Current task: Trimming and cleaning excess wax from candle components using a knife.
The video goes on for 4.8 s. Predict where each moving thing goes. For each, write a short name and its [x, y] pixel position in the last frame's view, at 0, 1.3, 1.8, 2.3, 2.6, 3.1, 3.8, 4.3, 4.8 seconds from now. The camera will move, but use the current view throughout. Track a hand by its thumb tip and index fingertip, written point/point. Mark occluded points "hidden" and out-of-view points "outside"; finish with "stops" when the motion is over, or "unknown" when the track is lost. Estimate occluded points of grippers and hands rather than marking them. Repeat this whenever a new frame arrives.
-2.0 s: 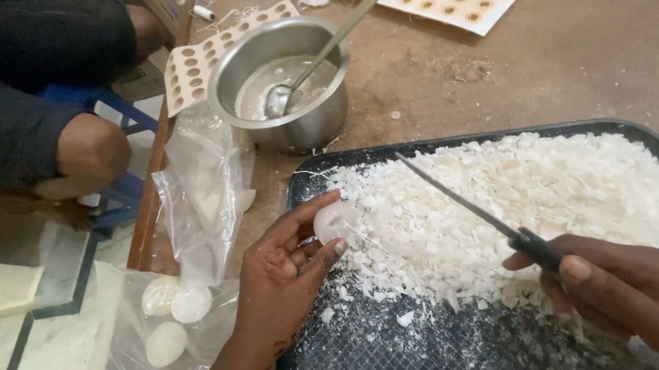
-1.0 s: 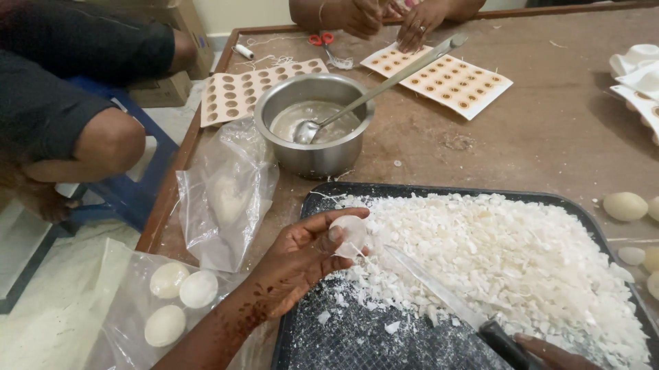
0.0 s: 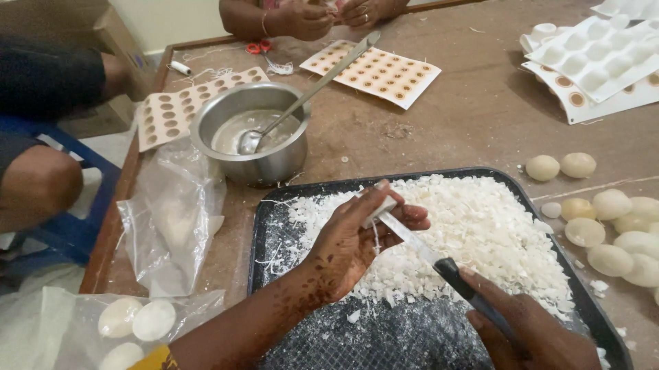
knife with blue and black handle: [435, 261] [413, 265] [419, 260] [427, 282] [403, 271] [410, 241] [400, 264] [433, 237] [420, 280]
white half-round wax candle with wick: [379, 210] [367, 225] [375, 226] [384, 254] [400, 276] [411, 256] [406, 273] [438, 256] [417, 288]
left hand: [379, 185]/[400, 204] [392, 212]/[399, 222] [399, 218]/[405, 219] [416, 239]/[411, 240] [440, 280]/[429, 270] [439, 268]/[425, 235] [440, 280]/[440, 277] [446, 274]/[431, 246] [453, 297]/[455, 288]
right hand: [471, 320]/[471, 276] [455, 310]/[451, 283] [468, 295]/[438, 300] [448, 314]/[459, 289] [465, 347]/[445, 323] [473, 316]/[457, 298] [469, 315]/[459, 322] [478, 302]/[464, 301] [473, 320]/[450, 292]

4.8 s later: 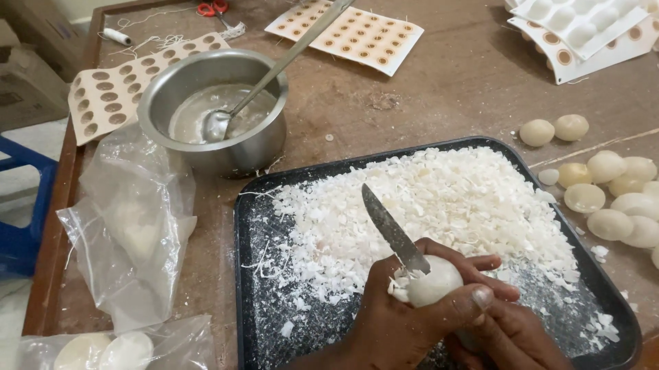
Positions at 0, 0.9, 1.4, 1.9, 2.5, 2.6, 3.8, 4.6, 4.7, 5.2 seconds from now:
knife with blue and black handle: [417, 262] [448, 249] [473, 285] [463, 284] [478, 282] [485, 281] [473, 282] [464, 286] [451, 278] [457, 271]
white half-round wax candle with wick: [433, 282] [433, 215] [364, 177] [384, 197] [385, 191] [381, 188] [367, 207] [343, 181] [349, 182] [353, 188]
left hand: [479, 290]/[476, 278] [430, 241]/[427, 217] [377, 202]/[365, 151] [389, 225]/[399, 178] [395, 220]/[392, 165] [392, 217]/[385, 162] [379, 235]/[369, 186] [330, 152]/[347, 177] [335, 154]/[348, 178] [332, 160]/[359, 176]
right hand: [478, 301]/[447, 272] [477, 295]/[462, 282] [498, 322]/[498, 287] [485, 318]/[484, 281] [497, 312]/[506, 289] [504, 315]/[515, 285] [492, 314]/[504, 284] [486, 323]/[492, 286] [474, 318]/[474, 278] [479, 302]/[487, 270]

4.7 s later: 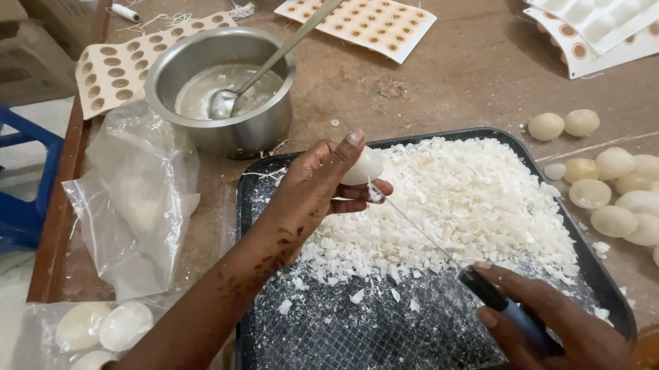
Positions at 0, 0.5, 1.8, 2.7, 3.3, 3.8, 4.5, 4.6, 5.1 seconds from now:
knife with blue and black handle: [461, 269] [467, 262] [457, 267] [459, 216] [447, 250] [496, 269] [462, 366] outside [489, 291]
white half-round wax candle with wick: [361, 165] [365, 171] [366, 196] [429, 252] [433, 237] [430, 213] [414, 169] [417, 168] [422, 197]
left hand: [349, 134]/[360, 162] [345, 140]/[371, 160] [363, 153]/[370, 220] [436, 214]/[438, 257] [457, 237]/[429, 236] [434, 238]/[432, 192] [412, 142]/[415, 154] [413, 138]/[421, 156] [425, 167]/[424, 192]
right hand: [483, 310]/[485, 270] [489, 294]/[499, 263] [488, 298]/[496, 276] [455, 275]/[448, 275] [454, 297]/[445, 290] [520, 303]/[510, 277] outside/[483, 366] outside [522, 346]/[519, 298]

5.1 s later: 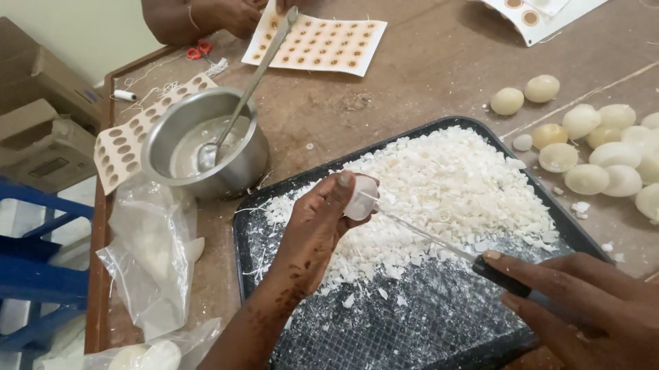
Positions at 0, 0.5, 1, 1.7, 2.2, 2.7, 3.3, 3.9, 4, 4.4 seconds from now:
knife with blue and black handle: [472, 259] [436, 219] [396, 232] [388, 241] [388, 211] [405, 236] [391, 216] [408, 239] [412, 236] [433, 257]
white half-round wax candle with wick: [359, 197] [405, 200] [377, 221] [400, 238] [403, 217] [412, 243] [406, 221] [419, 247] [423, 245] [328, 175]
left hand: [342, 175]/[371, 188] [415, 226]/[411, 179] [379, 180]/[389, 168] [439, 253]/[439, 233] [426, 216]/[425, 197] [448, 263]/[451, 232] [432, 214]/[430, 200] [458, 274]/[462, 238] [464, 276]/[466, 243] [349, 168]/[362, 157]
right hand: [513, 305]/[501, 260] [468, 270]/[464, 213] [428, 267]/[424, 227] [455, 280]/[447, 286] [443, 255]/[452, 216] [455, 266]/[442, 286] [440, 259]/[447, 226] [481, 253]/[440, 240] [473, 262]/[459, 285] [471, 277]/[463, 279]

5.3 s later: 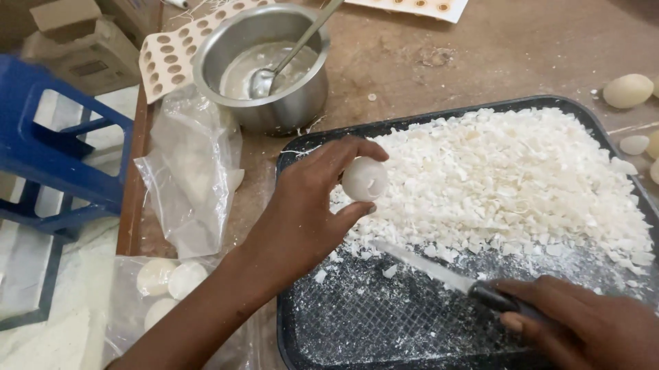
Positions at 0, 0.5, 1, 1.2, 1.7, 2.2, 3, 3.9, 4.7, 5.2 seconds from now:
knife with blue and black handle: [467, 286] [481, 274] [476, 286] [475, 300] [470, 345] [429, 302] [490, 286] [480, 265] [495, 285] [420, 237]
white half-round wax candle with wick: [364, 179] [327, 215] [352, 241] [353, 242] [338, 222] [323, 206] [320, 207] [332, 218] [343, 221] [393, 264]
left hand: [376, 211]/[379, 157] [342, 243]/[339, 194] [362, 271]/[366, 218] [366, 274]/[369, 220] [354, 234]/[341, 212] [308, 199]/[333, 200] [296, 192]/[334, 202] [311, 202]/[346, 209] [316, 201]/[355, 209] [392, 274]/[395, 244]
right hand: [509, 323]/[501, 289] [514, 302]/[512, 274] [507, 328]/[492, 279] [521, 327]/[511, 300] outside/[502, 332] [463, 330]/[456, 302] [525, 306]/[521, 295] [512, 299]/[517, 273] [522, 323]/[526, 291] [407, 315]/[417, 291]

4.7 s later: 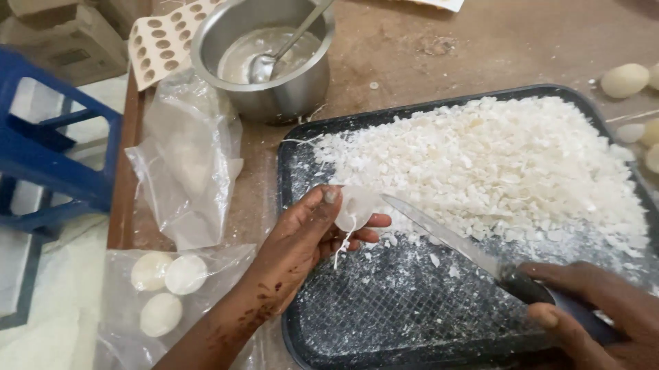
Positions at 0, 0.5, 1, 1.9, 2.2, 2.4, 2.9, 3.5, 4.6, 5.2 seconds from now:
knife with blue and black handle: [497, 269] [426, 224] [442, 229] [439, 231] [459, 231] [459, 231] [476, 228] [475, 300] [489, 271] [484, 288]
white half-round wax candle with wick: [354, 208] [405, 249] [404, 250] [422, 262] [428, 268] [428, 271] [406, 238] [384, 220] [369, 209] [388, 228]
left hand: [330, 187]/[364, 196] [407, 258]/[404, 230] [409, 270]/[412, 231] [431, 289]/[428, 243] [437, 291]/[431, 246] [438, 293]/[434, 247] [410, 251]/[411, 218] [387, 224]/[387, 199] [365, 208]/[375, 201] [402, 259]/[389, 204]
right hand: [525, 303]/[526, 273] [416, 300]/[424, 277] [437, 286]/[435, 272] [443, 292]/[445, 293] [455, 298]/[459, 298] [458, 303]/[457, 304] [489, 281]/[476, 261] [502, 343]/[488, 296] [519, 300]/[512, 279] [512, 312]/[505, 279]

